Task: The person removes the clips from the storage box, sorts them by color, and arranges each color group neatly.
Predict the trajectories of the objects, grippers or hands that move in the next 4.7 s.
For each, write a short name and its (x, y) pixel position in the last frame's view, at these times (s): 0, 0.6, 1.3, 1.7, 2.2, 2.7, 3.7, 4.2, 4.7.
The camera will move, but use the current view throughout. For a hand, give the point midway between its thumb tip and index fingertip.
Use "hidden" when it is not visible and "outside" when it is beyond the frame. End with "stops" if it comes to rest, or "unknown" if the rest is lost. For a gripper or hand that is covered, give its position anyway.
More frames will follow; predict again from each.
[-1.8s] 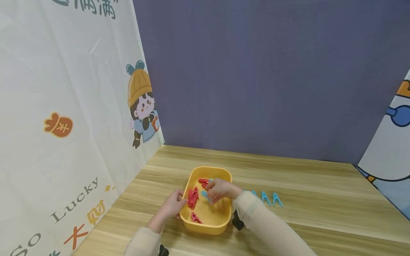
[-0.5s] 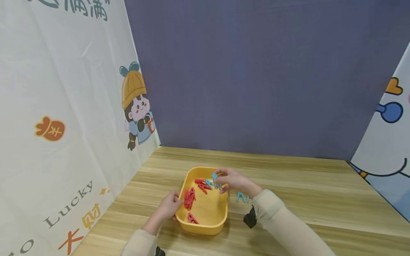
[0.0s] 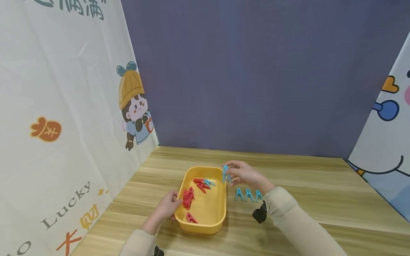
blue plastic clip: (226, 173) (239, 170) (257, 171) (268, 174) (275, 181) (278, 187) (282, 195) stops
right hand: (226, 170) (239, 164) (258, 167) (269, 172) (277, 179) (282, 185) (283, 194) (285, 186) (280, 168)

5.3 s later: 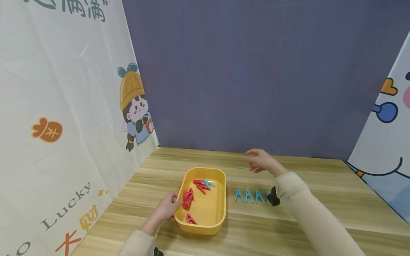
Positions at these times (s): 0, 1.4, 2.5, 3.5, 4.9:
blue plastic clip: (209, 183) (207, 184) hidden (200, 189) (220, 180)
right hand: (249, 157) (206, 179) (205, 182) (203, 188) (221, 184)

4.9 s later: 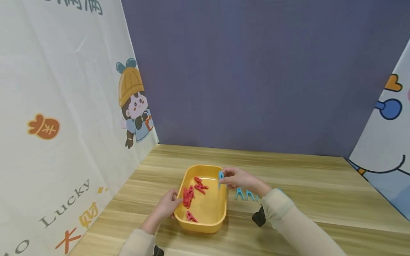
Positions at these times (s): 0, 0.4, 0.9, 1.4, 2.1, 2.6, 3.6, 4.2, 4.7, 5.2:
blue plastic clip: (221, 178) (233, 176) (250, 170) (263, 168) (284, 170) (291, 176) (294, 191) (293, 194) stops
right hand: (222, 182) (234, 179) (252, 173) (265, 171) (285, 169) (294, 176) (297, 192) (296, 193) (297, 190) (288, 178)

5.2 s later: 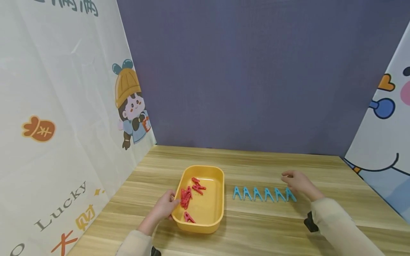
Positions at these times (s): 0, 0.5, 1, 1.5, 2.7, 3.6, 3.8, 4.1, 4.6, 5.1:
right hand: (285, 177) (266, 169) (247, 165) (231, 169) (200, 188) (189, 213) (188, 217) (187, 220) (186, 222) (187, 214)

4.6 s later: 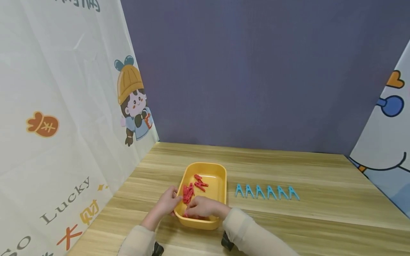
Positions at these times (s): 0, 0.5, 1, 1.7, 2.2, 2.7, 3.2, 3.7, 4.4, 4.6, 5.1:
red plastic clip: (188, 215) (188, 213) (202, 200) (217, 190) (229, 186) (236, 187) (239, 194) (239, 200) (240, 207) stops
right hand: (187, 218) (188, 211) (201, 196) (215, 188) (228, 184) (236, 185) (240, 191) (239, 199) (240, 205) stops

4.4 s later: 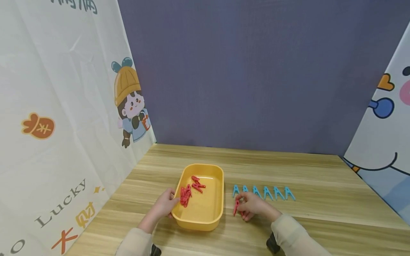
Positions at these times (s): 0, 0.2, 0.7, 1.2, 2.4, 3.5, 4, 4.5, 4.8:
red plastic clip: (198, 187) (198, 187) (198, 187) (198, 187) (198, 187) (197, 186) (191, 192) (195, 192) (199, 187)
right hand: (238, 205) (237, 206) (237, 204) (235, 184) (202, 178) (195, 190) (195, 195) (197, 192) (196, 190)

